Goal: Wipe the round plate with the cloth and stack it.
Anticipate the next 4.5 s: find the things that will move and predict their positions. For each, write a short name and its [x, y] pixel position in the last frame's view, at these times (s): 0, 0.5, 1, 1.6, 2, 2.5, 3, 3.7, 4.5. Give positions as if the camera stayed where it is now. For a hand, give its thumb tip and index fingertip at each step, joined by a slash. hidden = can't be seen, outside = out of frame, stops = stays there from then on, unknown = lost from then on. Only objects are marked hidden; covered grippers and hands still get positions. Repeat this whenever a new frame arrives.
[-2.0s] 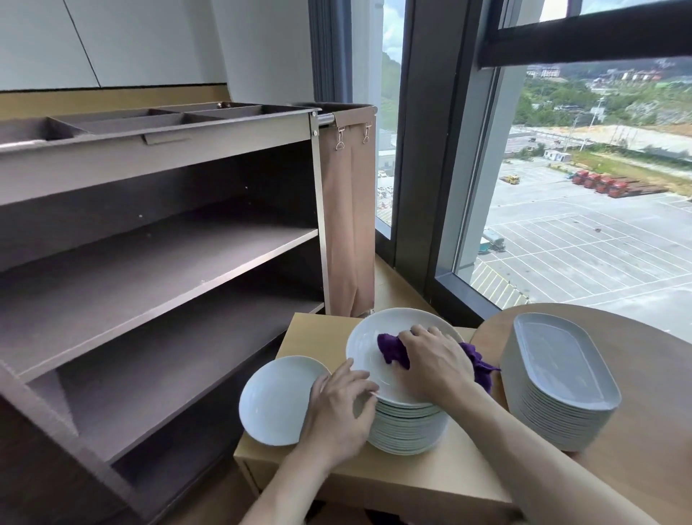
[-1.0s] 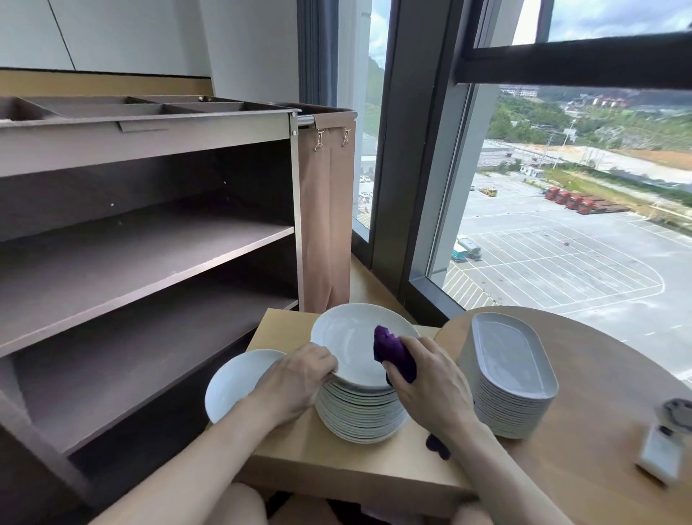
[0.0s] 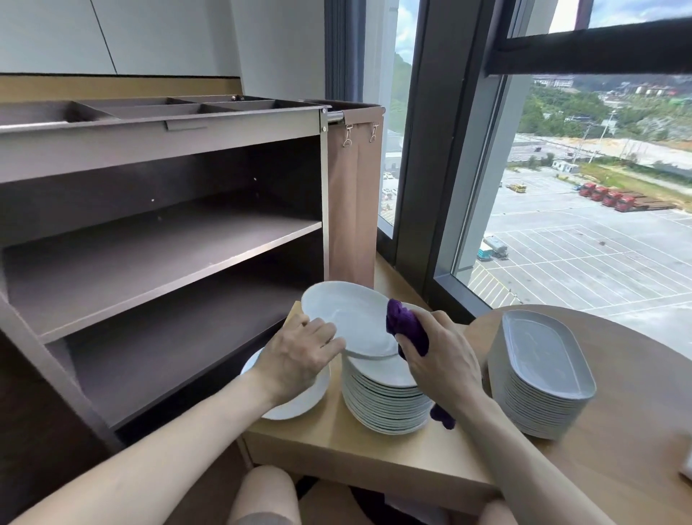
purple cloth: [407, 328] [383, 329] [377, 342] [377, 343] [375, 342] [379, 348] [370, 353] [396, 332] [361, 341]
round white plate: [353, 319] [278, 343] [275, 375] [282, 376] stops
left hand: [302, 343]/[329, 346] [248, 383]/[265, 377] [254, 427]/[273, 415] [273, 427]/[284, 420] [296, 410]/[297, 404] [379, 363]/[359, 323] [388, 375]/[346, 321] [386, 372]/[350, 325] [390, 377]/[350, 315]
right hand: [398, 335]/[407, 307] [376, 334]/[383, 322] [373, 346]/[383, 339] [372, 344]/[381, 336] [372, 345]/[381, 337] [376, 364]/[384, 340] [369, 360]/[360, 340] [397, 336]/[404, 324] [364, 341]/[361, 328]

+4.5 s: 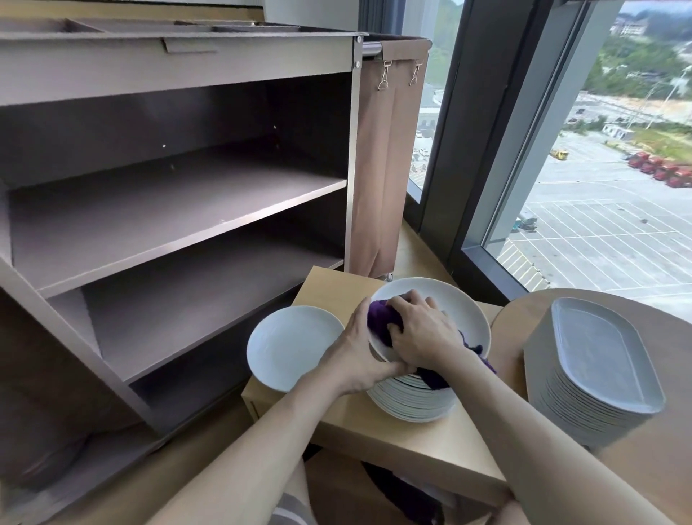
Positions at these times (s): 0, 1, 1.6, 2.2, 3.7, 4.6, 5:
purple cloth: [385, 320] [385, 326] [431, 315] [390, 341] [406, 303] [393, 340] [392, 310]
right hand: [388, 321]/[386, 305] [394, 330]/[381, 310] [438, 323]/[434, 305] [400, 337]/[382, 320] [416, 305]/[411, 290] [396, 346]/[388, 321] [398, 317]/[404, 301]

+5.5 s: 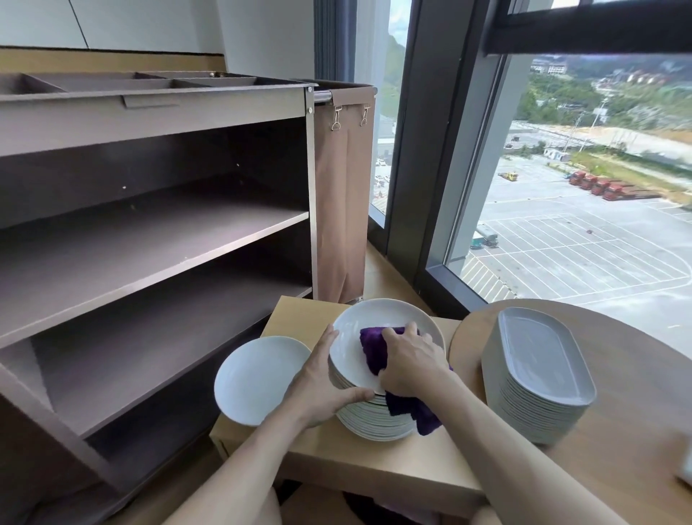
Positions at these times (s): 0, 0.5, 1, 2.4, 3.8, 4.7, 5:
purple cloth: [377, 351] [377, 348] [386, 347] [396, 326] [379, 343] [371, 356] [368, 358]
round white plate: [387, 345] [387, 345] [385, 346] [339, 324] [268, 379] stops
left hand: [376, 395]/[335, 323] [382, 387]/[344, 338] [341, 354]/[339, 356] [285, 348]/[301, 338] [235, 424]/[235, 405] [246, 372]/[229, 354] [346, 350]/[330, 313]
right hand: [381, 374]/[386, 337] [380, 364]/[385, 341] [387, 359]/[392, 332] [389, 345]/[403, 306] [377, 357]/[387, 321] [373, 366]/[376, 342] [374, 367]/[375, 348]

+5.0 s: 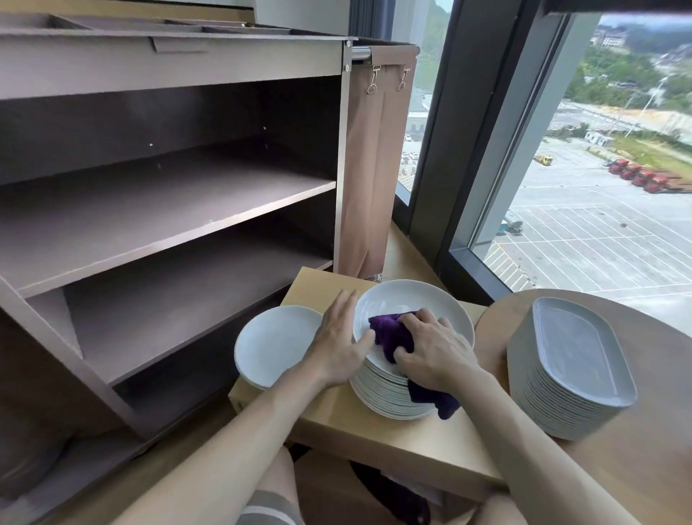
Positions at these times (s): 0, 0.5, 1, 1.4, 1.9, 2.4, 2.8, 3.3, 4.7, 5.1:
purple cloth: [393, 337] [381, 334] [409, 306] [410, 339] [378, 336] [400, 308] [412, 340] [374, 334] [377, 345] [381, 314]
left hand: [370, 326]/[355, 288] [364, 336]/[358, 298] [365, 338]/[358, 301] [369, 342]/[358, 302] [386, 363]/[358, 302] [383, 359]/[358, 299] [386, 362]/[358, 300] [388, 365]/[359, 299] [385, 362]/[356, 297] [383, 362]/[359, 299]
right hand: [399, 346]/[399, 327] [387, 337]/[374, 317] [417, 308]/[418, 300] [415, 340]/[417, 330] [389, 337]/[374, 313] [409, 309]/[408, 294] [419, 347]/[415, 326] [382, 339]/[383, 321] [380, 336]/[386, 339] [383, 309]/[390, 300]

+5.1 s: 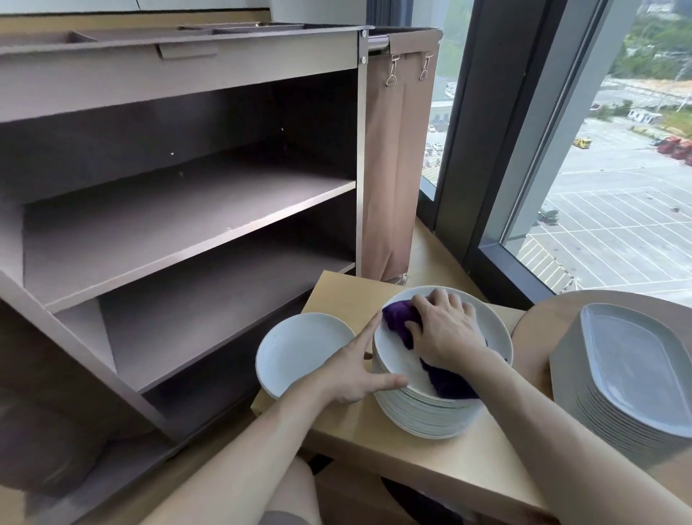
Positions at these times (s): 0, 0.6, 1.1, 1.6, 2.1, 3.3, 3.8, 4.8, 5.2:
purple cloth: [405, 324] [441, 360] [405, 361] [410, 314] [439, 355] [436, 352] [431, 351] [453, 339] [428, 336]
round white plate: [442, 342] [442, 342] [442, 342] [442, 342] [442, 342] [442, 342] [442, 345] [433, 344] [371, 335]
left hand: [409, 380]/[381, 308] [410, 382]/[381, 309] [410, 378]/[379, 308] [405, 379]/[378, 311] [406, 374]/[376, 309] [407, 381]/[383, 309] [396, 373]/[404, 371] [384, 360]/[387, 376] [325, 359]/[336, 368]
right hand: [408, 319]/[415, 309] [439, 354]/[442, 346] [406, 357]/[402, 340] [413, 312]/[413, 298] [438, 351]/[436, 338] [438, 360]/[439, 338] [430, 365]/[437, 337] [449, 372]/[465, 331] [429, 366]/[442, 328]

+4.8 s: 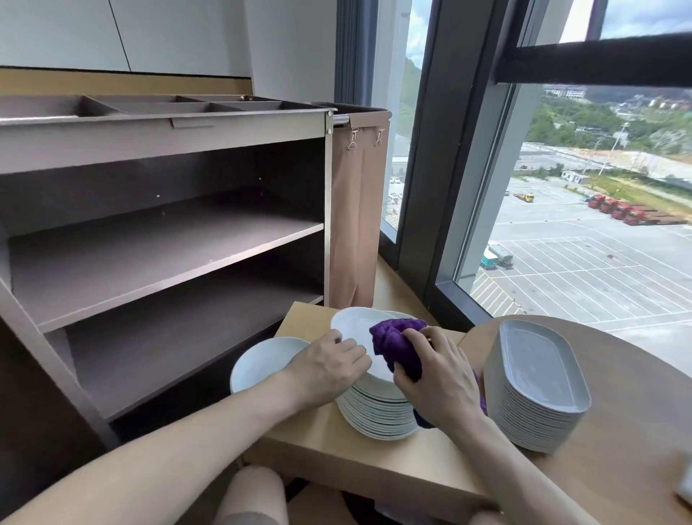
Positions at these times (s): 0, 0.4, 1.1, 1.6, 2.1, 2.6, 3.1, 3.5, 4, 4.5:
purple cloth: [398, 343] [379, 342] [379, 357] [377, 360] [376, 360] [372, 361] [370, 368] [361, 349] [390, 337] [377, 374]
round white plate: [381, 344] [333, 338] [277, 353] [281, 368] stops
left hand: [343, 360]/[346, 374] [295, 359]/[304, 368] [237, 403]/[257, 388] [250, 424]/[267, 411] [259, 423]/[274, 417] [339, 372]/[327, 344] [375, 381]/[344, 325] [373, 376]/[343, 323] [365, 373]/[343, 326] [367, 374]/[343, 326]
right hand: [395, 370]/[407, 336] [380, 366]/[389, 335] [378, 362]/[384, 343] [376, 363]/[382, 344] [375, 363]/[380, 344] [369, 363]/[380, 353] [371, 366]/[366, 355] [361, 344]/[360, 333] [392, 333]/[399, 329] [379, 371]/[371, 357]

